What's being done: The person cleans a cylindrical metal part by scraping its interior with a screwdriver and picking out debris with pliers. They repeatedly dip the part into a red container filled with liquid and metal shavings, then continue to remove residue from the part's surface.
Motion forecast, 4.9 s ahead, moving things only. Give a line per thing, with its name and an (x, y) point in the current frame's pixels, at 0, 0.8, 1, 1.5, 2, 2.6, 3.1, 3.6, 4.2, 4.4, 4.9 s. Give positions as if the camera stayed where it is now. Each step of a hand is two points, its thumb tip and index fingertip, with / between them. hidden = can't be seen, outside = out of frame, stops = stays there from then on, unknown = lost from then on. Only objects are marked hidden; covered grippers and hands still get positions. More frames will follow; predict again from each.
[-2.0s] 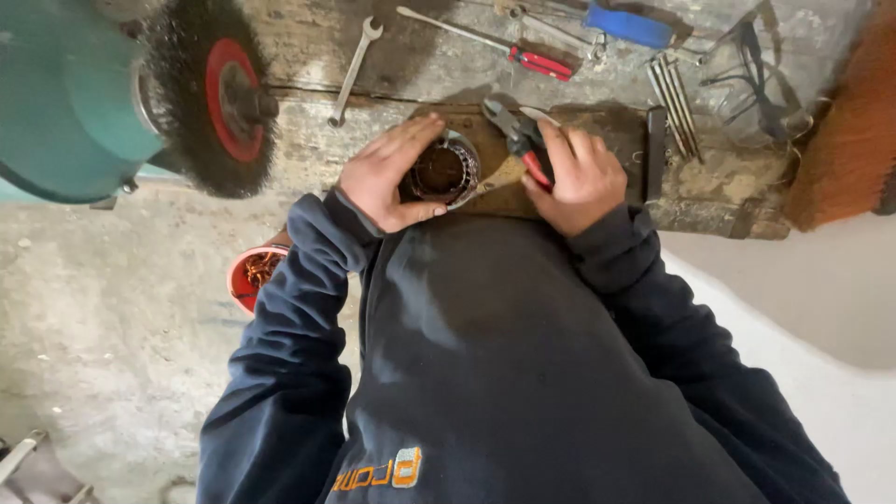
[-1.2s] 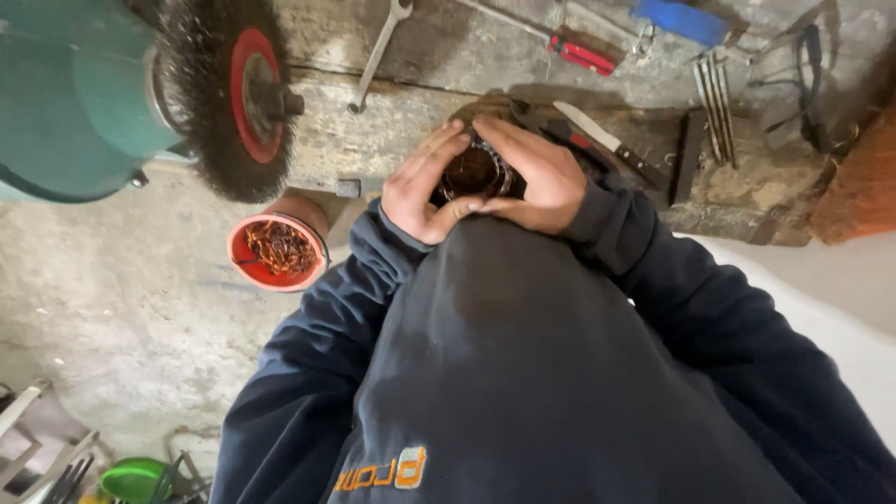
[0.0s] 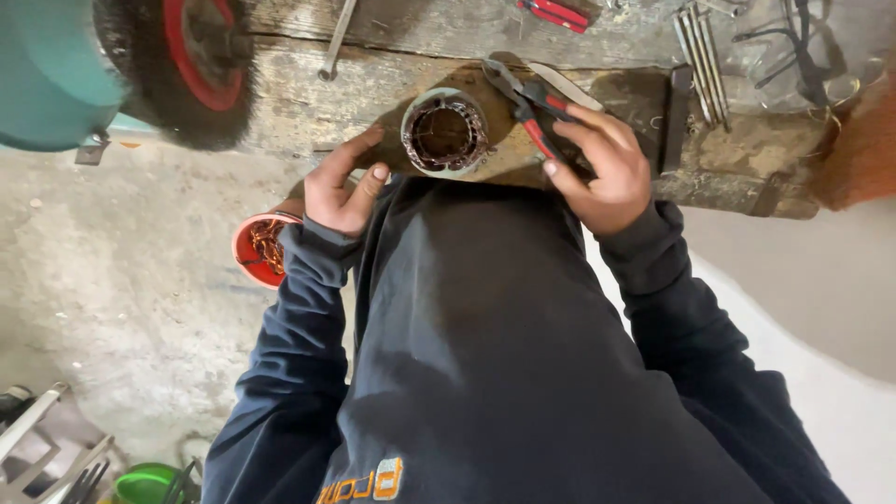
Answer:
cylindrical metal motor stator: (445, 133) (448, 144) (445, 149) (439, 154) (415, 153) (438, 148) (408, 148) (437, 137) (462, 147) (461, 143) (442, 166)
red and black cutting pliers: (535, 112) (569, 130) stops
blue-handled screwdriver: outside outside outside outside (532, 228) (506, 250) (491, 246) (487, 248) (476, 234) (472, 230) (462, 239)
left hand: (383, 167)/(374, 133) (413, 157)/(410, 124) (449, 192)/(424, 129) (448, 202)/(430, 97) (419, 206)/(379, 118) (425, 188)/(483, 117) (441, 184)/(378, 89) (462, 179)/(404, 98) (480, 61)/(499, 54) (487, 57)/(501, 62) (484, 80)/(481, 71)
right hand: (552, 166)/(561, 126) (582, 118)/(586, 78) (623, 90)/(634, 48) (614, 23)/outside (549, 262)/(557, 233) (501, 281)/(508, 265) (498, 278)/(508, 257) (496, 286)/(505, 258) (476, 269)/(487, 246) (470, 260)/(478, 242) (466, 266)/(474, 251)

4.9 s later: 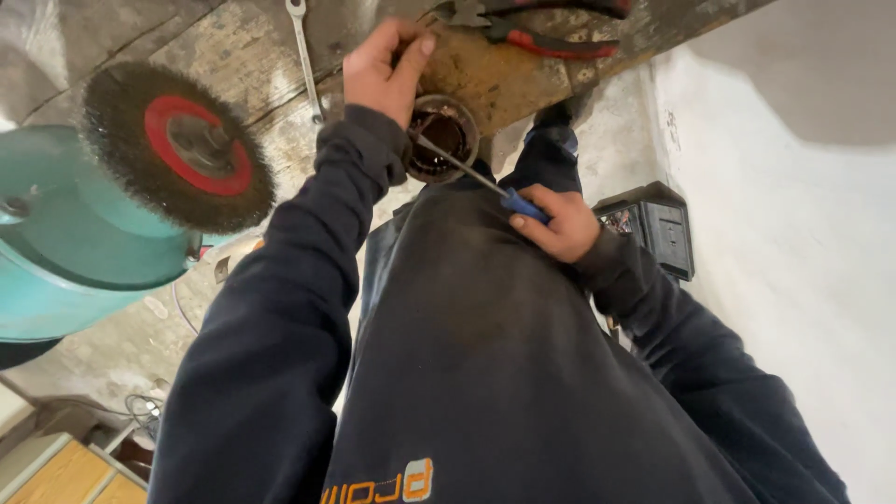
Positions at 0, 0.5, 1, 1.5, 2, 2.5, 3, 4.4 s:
cylindrical metal motor stator: (441, 139) (442, 140) hidden hidden hidden hidden hidden (400, 158)
blue-handled screwdriver: (503, 195) (507, 194) (513, 196) (515, 199) (509, 196) (493, 198) (502, 204) (568, 127)
left hand: (427, 35)/(423, 28) (428, 44)/(421, 44) (524, 116)/(501, 96) (504, 167)/(479, 153) (493, 170)/(467, 155) (455, 183)/(455, 184) (455, 192)/(456, 188) (453, 164)/(343, 161)
right hand: (516, 220)/(520, 200) (520, 220)/(530, 210) (517, 219)/(529, 215) (513, 217)/(534, 212) (517, 211)/(532, 204) (506, 216)/(523, 205) (513, 218)/(527, 208) (605, 133)/(605, 101)

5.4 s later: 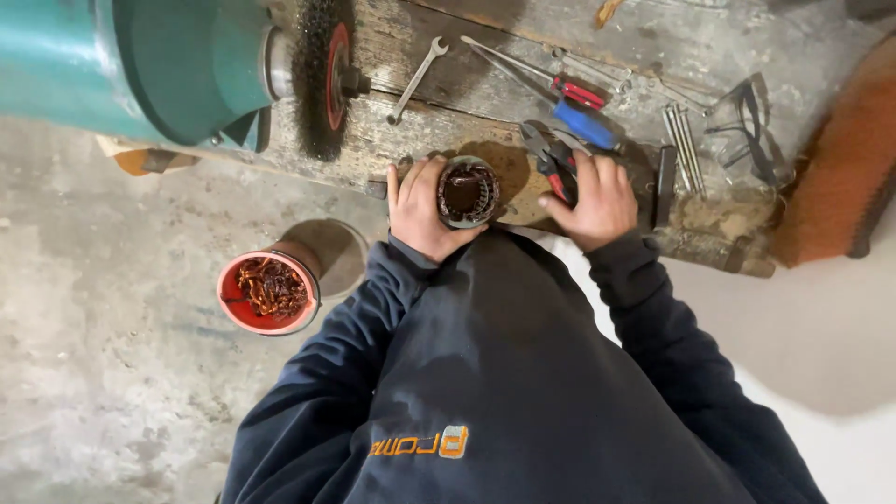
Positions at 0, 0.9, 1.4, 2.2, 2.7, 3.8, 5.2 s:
cylindrical metal motor stator: (466, 192) (480, 172) (497, 175) (506, 186) stops
red and black cutting pliers: (552, 161) (579, 135) (545, 96) (578, 145) (569, 166) stops
left hand: (482, 226)/(440, 159) (513, 209)/(456, 139) (513, 206)/(485, 120) (525, 201)/(510, 152) (527, 197)/(509, 158) stops
right hand: (542, 204)/(581, 150) (603, 141)/(591, 94) (547, 117)/(517, 92) (591, 136)/(566, 103) (588, 173)/(573, 146) (592, 151)/(574, 124) (590, 150)/(608, 133)

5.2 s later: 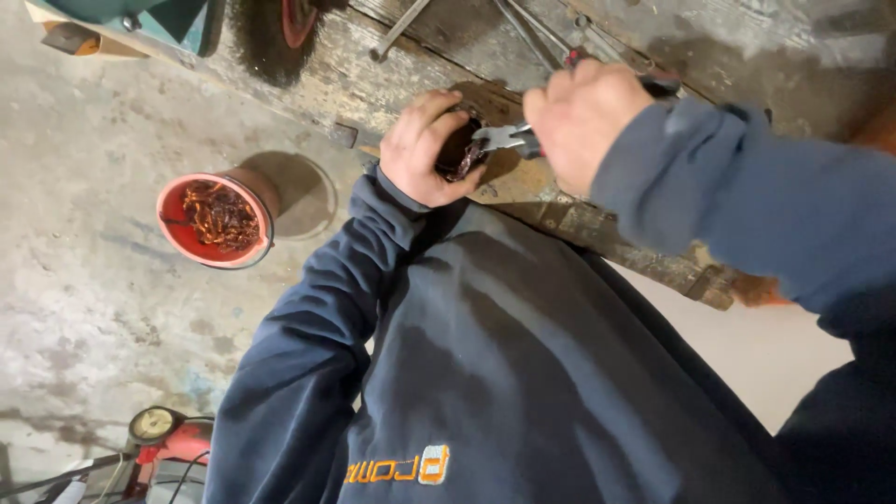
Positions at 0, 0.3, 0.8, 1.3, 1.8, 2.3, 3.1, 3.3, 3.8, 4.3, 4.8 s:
cylindrical metal motor stator: (456, 146) (461, 146) (474, 136) (475, 148) (479, 149) (513, 149) (490, 168) stops
red and black cutting pliers: (533, 137) (540, 150) (533, 138) (515, 93) (608, 235) (533, 235) (497, 247) (474, 262) (465, 251) (495, 228) (484, 237)
clump of copper wire: hidden hidden hidden hidden hidden hidden hidden hidden (477, 196) (502, 171) (502, 176)
left hand: (477, 161)/(460, 113) (480, 164)/(469, 117) (485, 161)/(473, 86) (492, 165)/(474, 93) (456, 198)/(493, 99) (480, 195)/(502, 109) (465, 205)/(505, 131) (461, 205)/(502, 138) (457, 207)/(500, 138) (469, 204)/(509, 125) (469, 203)/(504, 122)
right hand: (553, 124)/(578, 110) (571, 164)/(570, 132) (559, 125)/(558, 106) (510, 112)/(503, 77) (571, 275)/(569, 242) (535, 268)/(566, 216) (508, 275)/(515, 257) (469, 296)/(467, 257) (464, 296)/(436, 259) (499, 254)/(527, 211) (483, 280)/(458, 232)

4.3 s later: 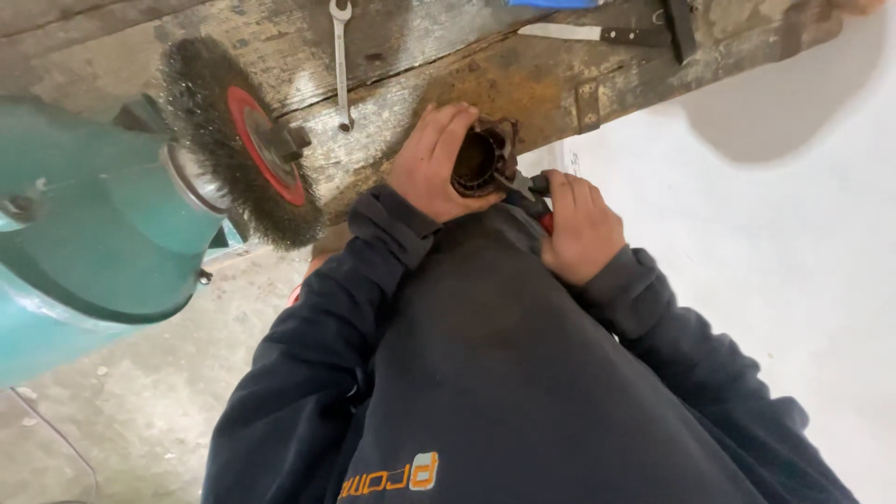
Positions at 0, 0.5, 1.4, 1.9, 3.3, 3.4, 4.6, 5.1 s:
cylindrical metal motor stator: (476, 161) (477, 166) (367, 241) (367, 241) (367, 241) (367, 241) (364, 215) (360, 207)
red and black cutting pliers: (533, 200) (531, 215) (517, 249) (506, 205) (470, 159) (466, 155) hidden hidden
clump of copper wire: (504, 147) (508, 150) (457, 236) (397, 294) hidden hidden hidden hidden
left hand: (495, 197)/(473, 112) (495, 196)/(468, 112) (430, 246)/(435, 214) (389, 297)/(393, 293) (341, 261)/(334, 249) (353, 249)/(339, 233) (393, 206)/(352, 132) (405, 198)/(322, 118)
right hand: (556, 219)/(552, 165) (554, 253)/(505, 225) (570, 260)/(512, 272) (549, 225)/(497, 219) (478, 183)/(476, 135) (475, 180)/(474, 128) (404, 199)/(383, 121) (401, 162)/(384, 109)

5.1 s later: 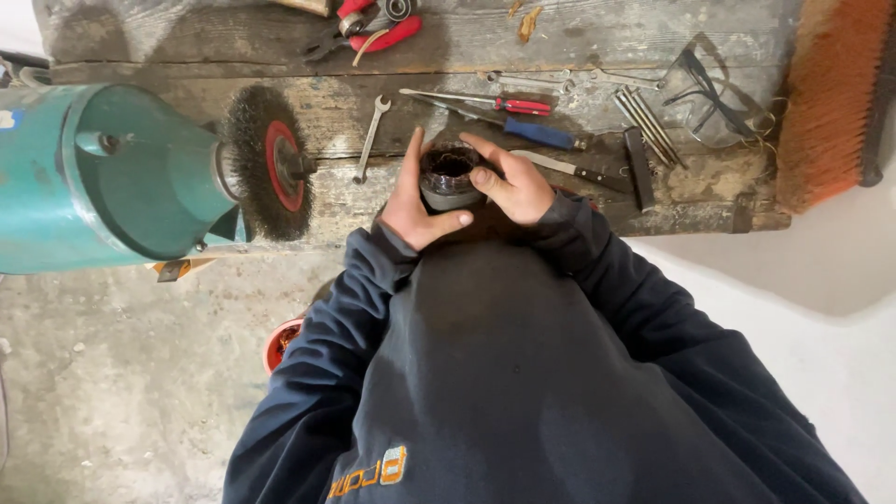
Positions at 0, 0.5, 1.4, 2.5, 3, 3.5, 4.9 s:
cylindrical metal motor stator: (452, 178) (478, 200) (499, 252) (467, 188) (465, 187) (474, 184) (462, 206)
red-handled screwdriver: (484, 101) (484, 101) (484, 101) hidden hidden hidden (523, 263)
left hand: (465, 207)/(417, 129) (500, 248)/(433, 131) (478, 298)/(472, 215) (466, 235)/(433, 160) (456, 234)/(444, 164) (457, 228)/(453, 158) (453, 241)/(449, 170)
right hand: (471, 175)/(464, 136) (500, 233)/(475, 159) (531, 250)/(523, 179) unknown

